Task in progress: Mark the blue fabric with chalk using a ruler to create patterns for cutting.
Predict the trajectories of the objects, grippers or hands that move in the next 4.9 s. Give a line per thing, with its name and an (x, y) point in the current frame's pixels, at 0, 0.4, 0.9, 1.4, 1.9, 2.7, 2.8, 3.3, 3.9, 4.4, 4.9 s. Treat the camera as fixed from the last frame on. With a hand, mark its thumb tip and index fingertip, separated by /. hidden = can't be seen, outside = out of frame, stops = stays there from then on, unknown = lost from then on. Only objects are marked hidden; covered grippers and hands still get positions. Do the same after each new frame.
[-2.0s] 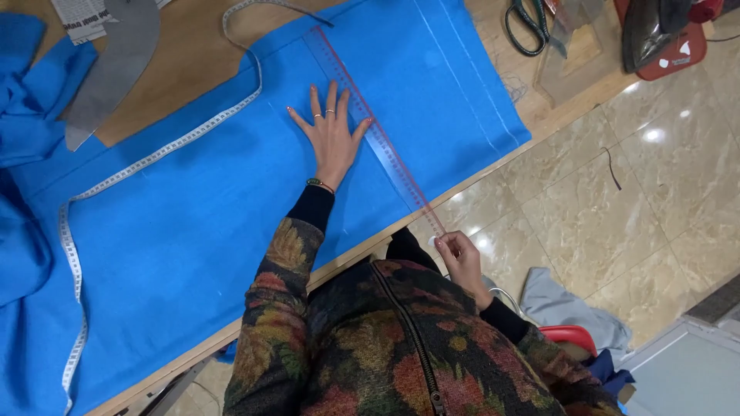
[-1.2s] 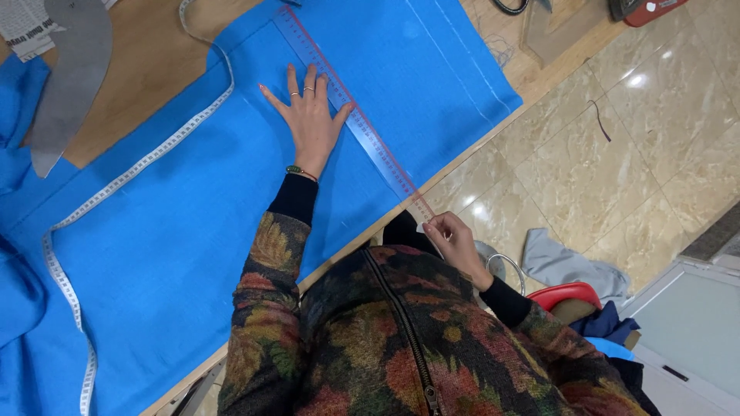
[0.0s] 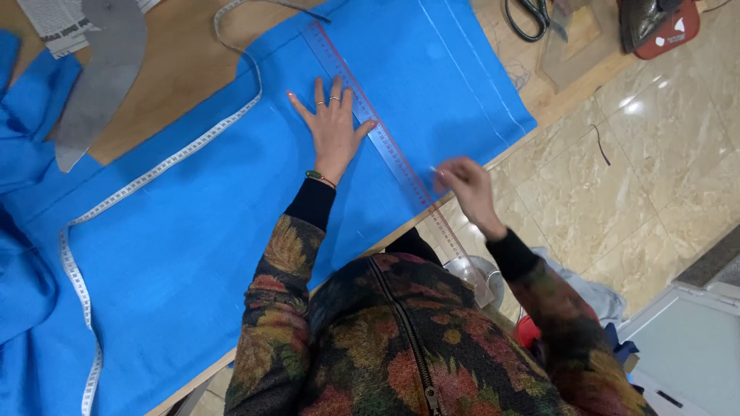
long clear ruler with red markings: (395, 165) (396, 163) (394, 164) (398, 168) (397, 168) (412, 152) (417, 151) (328, 183) (311, 195) (311, 195) (318, 205)
white tailor's chalk: (435, 170) (354, 63) (374, 91) (392, 119) (420, 163) (461, 228) (464, 226) (399, 260) (362, 276) stops
white measuring tape: (127, 191) (127, 191) (127, 191) (127, 191) (127, 191) (121, 202) (120, 206) (42, 240) (26, 250) stops
left hand: (377, 121)/(350, 94) (381, 124)/(349, 78) (380, 132)/(349, 80) (391, 144)/(370, 121) (412, 178)/(382, 136) (268, 95)/(248, 92) (258, 99)/(252, 105) outside (290, 164)/(271, 135) (299, 165)/(275, 134) (298, 166)/(274, 135)
right hand: (439, 171)/(438, 172) (349, 59)/(354, 56) (361, 69)/(361, 76) (392, 114)/(393, 114) (423, 183)/(431, 189) (464, 225)/(462, 226) (467, 222)/(466, 224) (402, 262)/(404, 263) (367, 277)/(367, 281) stops

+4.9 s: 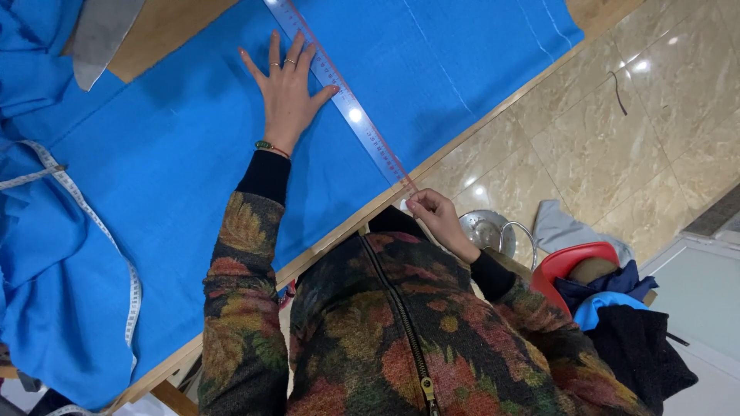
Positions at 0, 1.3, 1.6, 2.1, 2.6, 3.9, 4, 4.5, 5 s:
long clear ruler with red markings: (362, 126) (363, 123) (368, 131) (370, 130) (369, 131) (292, 177) (272, 189) (232, 218) (231, 213)
white tailor's chalk: (406, 206) outside (317, 32) (360, 92) hidden (364, 257) (341, 274) (296, 302) (292, 299)
left hand: (340, 85)/(314, 47) (358, 106)/(315, 47) (357, 106)/(317, 40) (375, 130)/(348, 100) (392, 139)/(351, 88) (257, 147)/(211, 122) (236, 157)/(189, 130) (201, 173)/(160, 134) (211, 173)/(167, 129)
right hand: (409, 203)/(410, 206) outside (356, 73)/(362, 82) (358, 89)/(360, 88) (417, 178)/(418, 179) (366, 259)/(369, 258) (345, 274)/(347, 272) (298, 304)/(301, 302) (295, 300)/(296, 300)

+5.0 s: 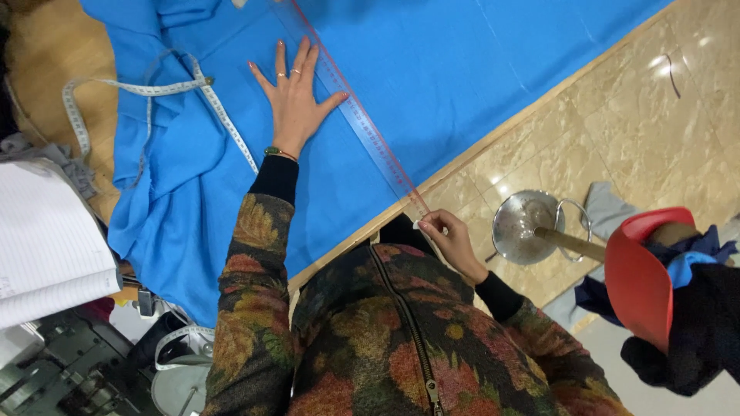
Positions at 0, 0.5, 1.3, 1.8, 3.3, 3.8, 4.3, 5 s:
long clear ruler with red markings: (367, 133) (365, 130) (364, 134) (366, 134) (378, 144) (407, 112) (551, 55) (684, 21)
white tailor's chalk: (416, 224) (416, 223) (323, 35) hidden (429, 209) (455, 202) (574, 153) (697, 64)
left hand: (350, 92)/(317, 44) (351, 94)/(316, 44) (355, 102)/(313, 43) (358, 106)/(313, 40) (388, 159)/(355, 117) (407, 98)/(370, 52) (545, 60)/(549, 21) outside
right hand: (421, 224)/(419, 226) (420, 222)/(420, 224) (320, 30)/(322, 16) (343, 50)/(345, 64) (431, 211)/(432, 209) (458, 199)/(459, 199) (579, 151)/(576, 153) (698, 60)/(697, 63)

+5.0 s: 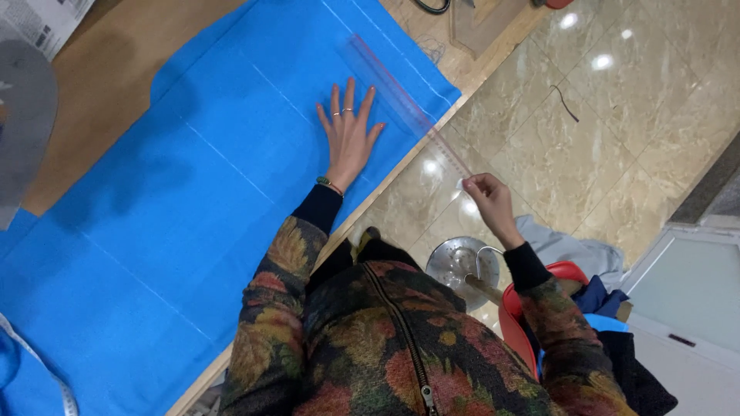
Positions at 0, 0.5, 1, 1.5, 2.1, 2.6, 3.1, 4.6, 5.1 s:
long clear ruler with red markings: (439, 148) (450, 137) (456, 138) (456, 144) (448, 141) (450, 138) (479, 148) (504, 165) (500, 164)
white tailor's chalk: (462, 185) (479, 178) (466, 156) (462, 96) (363, 47) (447, 97) (477, 158) (489, 158) (429, 77)
left hand: (383, 124)/(374, 87) (403, 107)/(392, 80) (410, 101)/(396, 77) (408, 96)/(393, 82) (414, 98)/(374, 59) (412, 88)/(377, 57) (441, 108)/(418, 74) (454, 135)/(439, 104) (452, 143)/(438, 107)
right hand: (461, 182)/(463, 182) (482, 174)/(481, 178) (466, 154)/(467, 155) (464, 94)/(463, 96) (364, 38)/(370, 46) (445, 95)/(453, 96) (477, 151)/(473, 155) (486, 153)/(485, 154) (425, 76)/(432, 73)

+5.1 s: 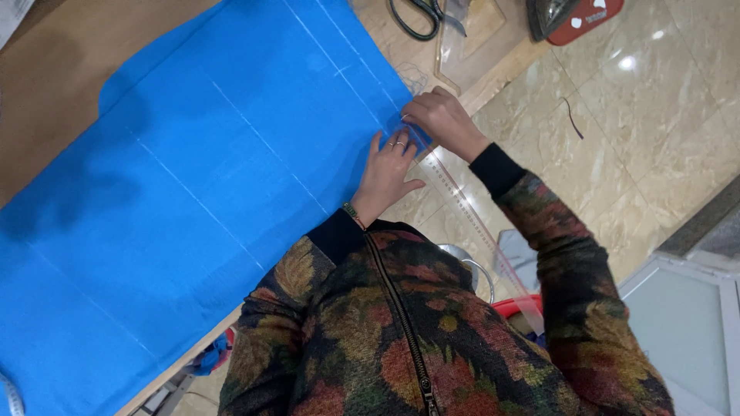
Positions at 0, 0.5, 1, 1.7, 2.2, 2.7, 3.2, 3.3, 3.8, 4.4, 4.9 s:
long clear ruler with red markings: (468, 215) (463, 212) (477, 212) (414, 154) (374, 112) (372, 99) (369, 95) (369, 95) (372, 100) (383, 115) (368, 104)
white tailor's chalk: (404, 118) (429, 161) (454, 202) (400, 151) (450, 188) (438, 177) (437, 177) (435, 177) (431, 177) (382, 83) (300, 7)
left hand: (424, 185)/(413, 146) (426, 187)/(414, 144) (419, 177)/(403, 136) (350, 92)/(320, 63) (292, 35)/(277, 5) (332, 50)/(314, 28) (350, 61)/(317, 25) (355, 65)/(317, 24) (356, 69)/(316, 24) (345, 58)/(316, 26) (344, 65)/(296, 14)
right hand: (399, 116)/(407, 113) (437, 110)/(443, 111) (454, 196)/(452, 202) (402, 146)/(401, 147) (451, 182)/(449, 188) (440, 174)/(439, 177) (437, 172)/(437, 176) (437, 172)/(437, 177) (434, 173)/(434, 177) (381, 82)/(384, 68) outside/(302, 2)

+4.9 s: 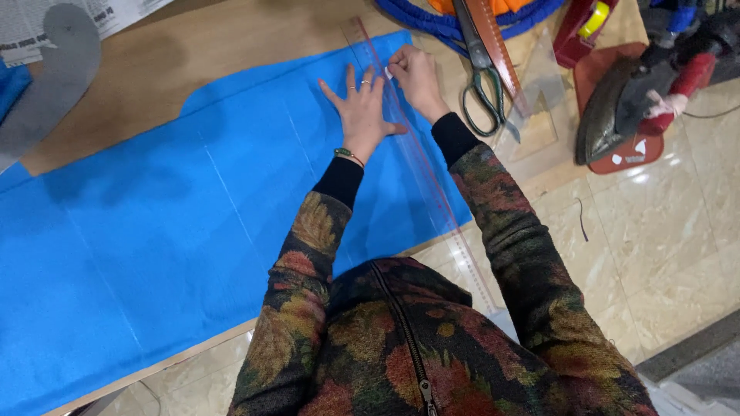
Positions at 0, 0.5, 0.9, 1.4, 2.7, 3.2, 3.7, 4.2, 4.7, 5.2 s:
long clear ruler with red markings: (420, 169) (420, 168) (425, 165) (427, 170) (430, 173) (428, 174) (424, 170) (439, 173) stops
white tailor's chalk: (388, 72) (415, 114) (435, 147) hidden (437, 146) (462, 199) (459, 255) (470, 252) stops
left hand: (409, 129)/(382, 76) (411, 131)/(383, 75) (434, 152)/(414, 134) (438, 181)/(415, 139) (436, 185)/(414, 133) (434, 176)/(414, 141) (430, 166)/(410, 132) (442, 167)/(422, 122) (436, 161)/(420, 123) (434, 160)/(420, 122)
right hand: (390, 63)/(392, 69) (418, 112)/(421, 121) (437, 149)/(435, 141) (443, 173)/(442, 171) (438, 142)/(442, 148) (464, 198)/(467, 195) (458, 253)/(460, 255) (471, 250)/(470, 254) stops

